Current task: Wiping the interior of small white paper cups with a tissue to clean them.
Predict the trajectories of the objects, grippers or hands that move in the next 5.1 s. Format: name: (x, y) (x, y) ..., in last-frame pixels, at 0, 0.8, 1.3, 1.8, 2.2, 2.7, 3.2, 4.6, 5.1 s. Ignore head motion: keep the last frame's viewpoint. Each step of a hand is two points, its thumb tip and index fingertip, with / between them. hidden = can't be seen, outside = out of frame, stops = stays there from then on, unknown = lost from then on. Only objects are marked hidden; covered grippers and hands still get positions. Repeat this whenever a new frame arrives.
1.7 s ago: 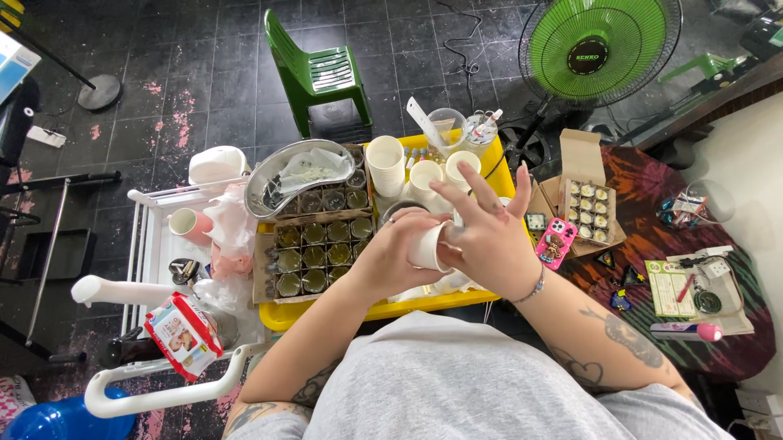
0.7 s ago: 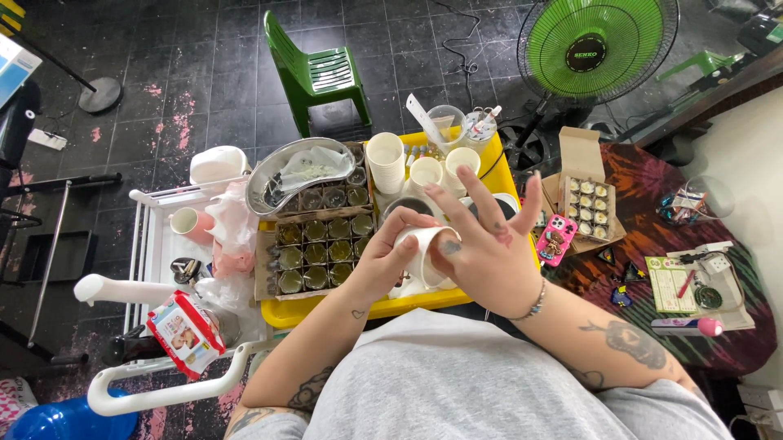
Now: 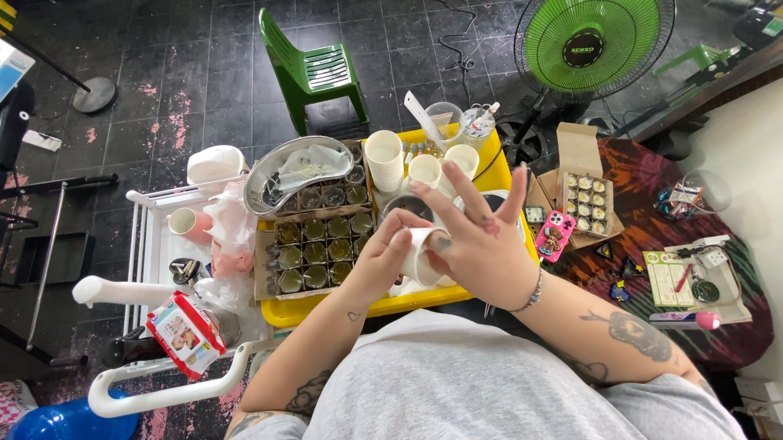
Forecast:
small white paper cup: (422, 255) (410, 245) (430, 248) (440, 226) (436, 230) (434, 254) (431, 260) (426, 249) (434, 239)
crumpled white tissue: hidden (419, 244) (450, 229) (459, 252) (448, 259) (451, 213) (456, 244) (445, 247) (458, 246)
left hand: (411, 233)/(426, 228) (401, 249)/(409, 219) (405, 229)/(424, 219) (391, 244)/(417, 220) (425, 244)/(444, 233) (410, 267)/(426, 270) (407, 250)/(425, 250) (429, 287)/(418, 270) (432, 281)/(440, 274)
right hand: (432, 251)/(443, 246) (419, 270)/(419, 257) (452, 233)/(469, 232) (451, 254)/(469, 243) (436, 273)/(452, 252) (458, 225)/(452, 222) (462, 253)/(461, 229) (445, 252)/(428, 221) (448, 261)/(441, 226)

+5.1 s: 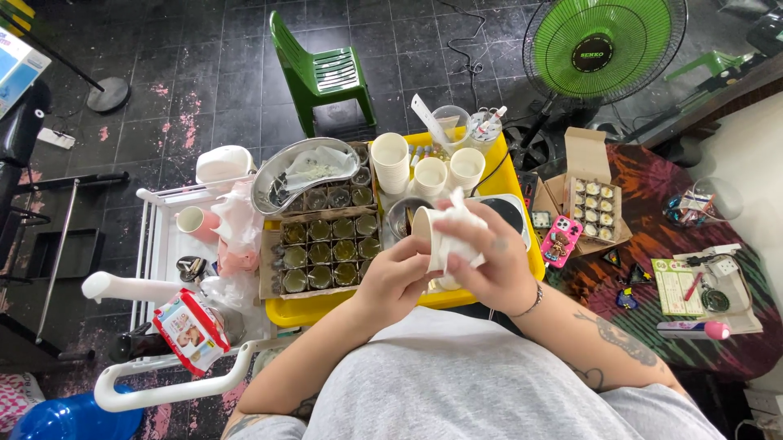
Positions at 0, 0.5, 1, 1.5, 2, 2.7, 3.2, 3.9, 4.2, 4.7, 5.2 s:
small white paper cup: (434, 233) (440, 251) (461, 258) (445, 230) (426, 160) (422, 168) stops
small white paper cup: (466, 165) (466, 165) (466, 165) (466, 165) (466, 165) (482, 146) (486, 147) (520, 132) (503, 185) (458, 209) (439, 232)
crumpled white tissue: (458, 240) (448, 235) (467, 230) (460, 257) (561, 223) (553, 223) (553, 227) (577, 211) (511, 206) hidden hidden
left hand: (432, 275)/(440, 268) (446, 286)/(446, 260) (436, 285)/(450, 280) (445, 267)/(453, 252) (433, 180)/(432, 177) (473, 177)/(459, 149) (474, 176)/(463, 146) (494, 178)/(493, 119) (483, 225)/(488, 172) (459, 245)/(453, 238) (463, 263)/(433, 238)
right hand: (448, 255)/(441, 219) (440, 260)/(427, 234) (470, 225)/(434, 223) (448, 275)/(446, 268) (559, 236)/(546, 227) (555, 239)/(542, 232) (556, 241)/(543, 234) (571, 220)/(577, 197) (498, 223)/(507, 199) (451, 254)/(438, 234) (441, 221)/(444, 220)

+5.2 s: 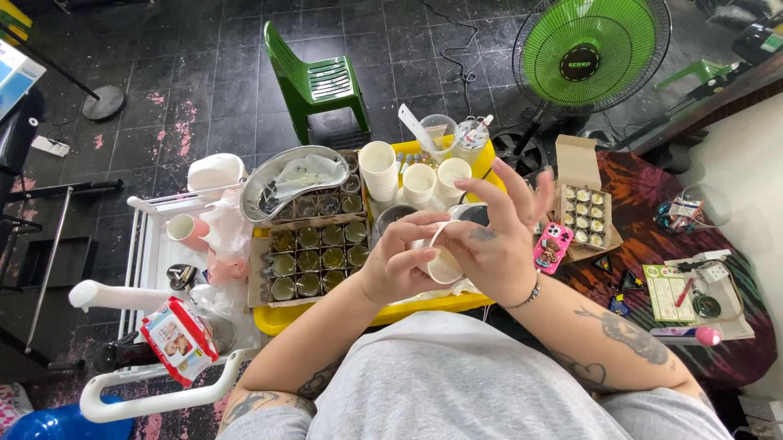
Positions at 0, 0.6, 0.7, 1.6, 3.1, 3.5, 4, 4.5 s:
small white paper cup: (443, 253) (428, 243) (423, 246) (423, 235) (408, 255) (423, 227) (422, 234) (416, 243)
left hand: (463, 276)/(434, 253) (450, 270)/(421, 248) (447, 277)/(420, 243) (440, 258)/(435, 261) (433, 276)/(423, 236) (449, 251)/(464, 253) (414, 220)/(425, 200) (411, 213)/(424, 213)
right hand: (442, 234)/(445, 233) (436, 229)/(448, 231) (440, 239)/(441, 234) (430, 265)/(417, 255) (419, 261)/(402, 235) (436, 248)/(422, 231) (427, 219)/(445, 218) (432, 224)/(433, 223)

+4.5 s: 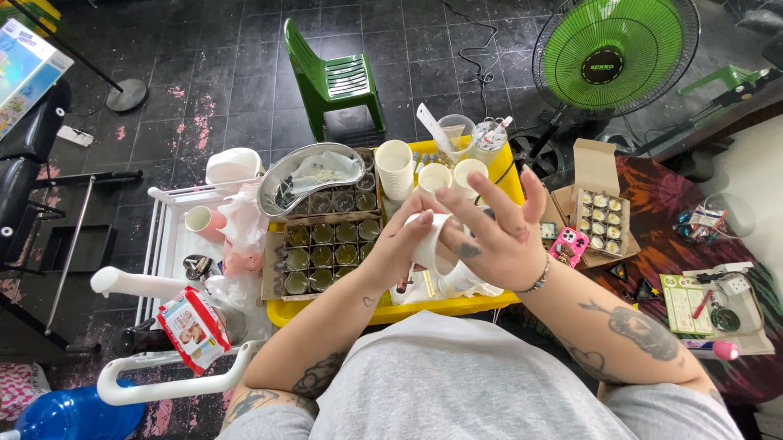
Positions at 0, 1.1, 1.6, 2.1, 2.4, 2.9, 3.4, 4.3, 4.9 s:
small white paper cup: (432, 242) (421, 245) (394, 252) (411, 232) (471, 233) (499, 239) (499, 227) (489, 252) (476, 232)
crumpled white tissue: hidden hidden (471, 235) (548, 259) (485, 270) (524, 209) (524, 230) (502, 221) (490, 253)
left hand: (425, 213)/(438, 213) (421, 222)/(431, 224) (361, 224)/(398, 219) (399, 252)/(398, 186) (462, 263)/(467, 256) (494, 274)/(495, 263) (492, 255)/(501, 248) (485, 283)/(483, 274) (484, 266)/(464, 261)
right hand: (446, 224)/(448, 223) (440, 248)/(440, 249) (486, 243)/(474, 234) (550, 267)/(552, 251) (488, 272)/(486, 252) (522, 219)/(509, 199) (529, 218)/(516, 198) (509, 227)/(487, 218) (490, 260)/(480, 226)

